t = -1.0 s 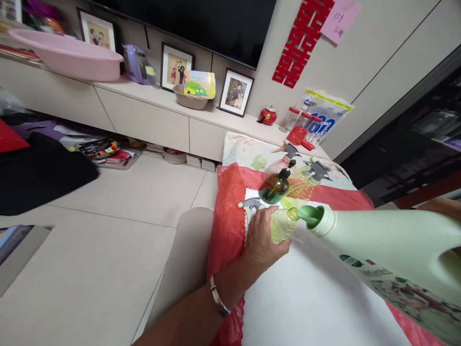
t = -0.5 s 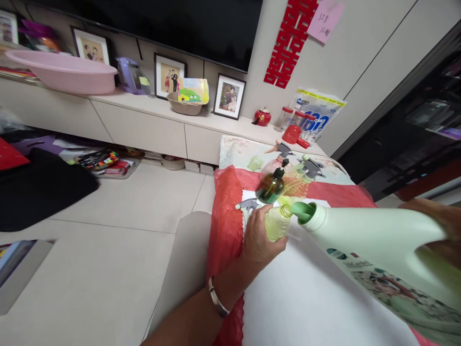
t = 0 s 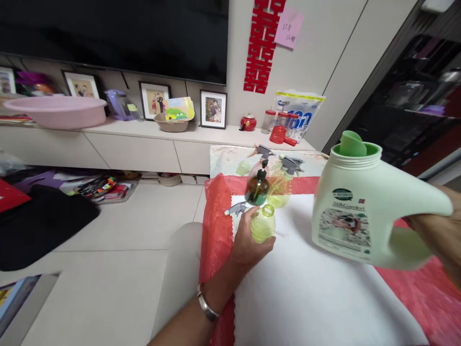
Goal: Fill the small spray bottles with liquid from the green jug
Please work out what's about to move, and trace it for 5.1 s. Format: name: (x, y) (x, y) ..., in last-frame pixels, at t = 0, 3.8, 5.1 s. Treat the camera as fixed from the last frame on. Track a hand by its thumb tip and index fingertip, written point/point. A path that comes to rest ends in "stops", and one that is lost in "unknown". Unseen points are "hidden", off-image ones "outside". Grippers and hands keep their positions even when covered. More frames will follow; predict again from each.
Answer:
yellow spray bottle: (263, 225) (276, 232) (300, 242)
grey trigger spray head: (237, 210) (274, 200) (279, 193)
left hand: (269, 237)/(259, 209) (268, 201)/(287, 191) (304, 268)/(291, 222)

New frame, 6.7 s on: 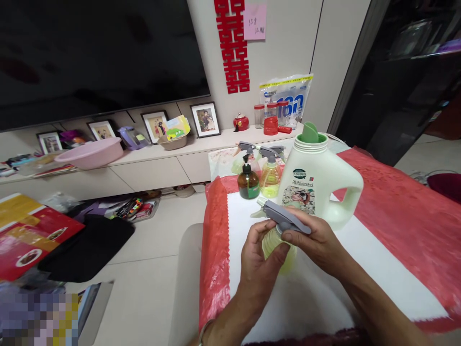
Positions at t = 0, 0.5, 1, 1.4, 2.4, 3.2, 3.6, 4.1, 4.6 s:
yellow spray bottle: (277, 250) (281, 256) (281, 259) (283, 258) (283, 261) (279, 261) (283, 260) (276, 259) (280, 253)
grey trigger spray head: (283, 218) (284, 222) (284, 229) (278, 224) (290, 230) (285, 247) (278, 240) (278, 237) (285, 238)
left hand: (285, 241)/(274, 224) (280, 234)/(287, 228) (275, 242)/(274, 230) (270, 238)/(270, 228) (275, 240)/(272, 226) (263, 229)/(259, 214) (275, 241)/(264, 215) (284, 254)/(268, 222) (300, 270)/(268, 226)
right hand: (280, 231)/(271, 208) (284, 241)/(269, 220) (278, 246)/(281, 234) (282, 239)/(266, 224) (280, 254)/(268, 228) (287, 250)/(269, 236) (284, 250)/(272, 232) (278, 246)/(267, 236) (281, 244)/(275, 231)

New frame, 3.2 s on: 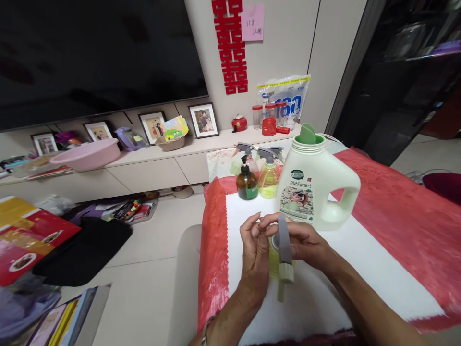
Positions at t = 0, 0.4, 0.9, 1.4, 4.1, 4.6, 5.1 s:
yellow spray bottle: (277, 261) (282, 262) (279, 260) (284, 255) (363, 159) stops
grey trigger spray head: (284, 247) (276, 239) (272, 236) (276, 234) (377, 133) stops
yellow spray bottle: (269, 182) (269, 182) (269, 182) (269, 182) (269, 182) (269, 182) (251, 207)
grey trigger spray head: (267, 155) (267, 155) (267, 155) (267, 155) (267, 155) (269, 149) (242, 160)
left hand: (261, 230)/(258, 215) (273, 242)/(262, 216) (283, 255)/(266, 223) (299, 270)/(267, 226) (256, 168)/(269, 157) (258, 148)/(265, 149) (232, 157)/(243, 150)
right hand: (286, 251)/(267, 236) (282, 250)/(270, 233) (277, 247)/(266, 237) (279, 245)/(273, 232) unknown

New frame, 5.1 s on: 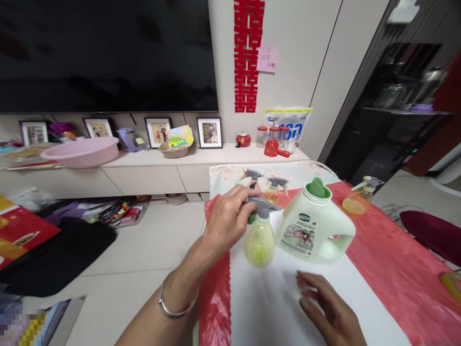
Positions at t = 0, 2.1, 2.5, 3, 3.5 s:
yellow spray bottle: (260, 242) (268, 271) (269, 271) (272, 270) (282, 292)
grey trigger spray head: (262, 206) (282, 262) (287, 262) (317, 258) (270, 222)
left hand: (253, 201)/(264, 197) (283, 280)/(278, 259) (281, 290)/(272, 251) (282, 293)/(269, 251) (290, 322)/(279, 267)
right hand: (301, 301)/(297, 278) (273, 268)/(293, 229) (278, 265)/(292, 229) (286, 255)/(295, 228) (258, 246)/(256, 234)

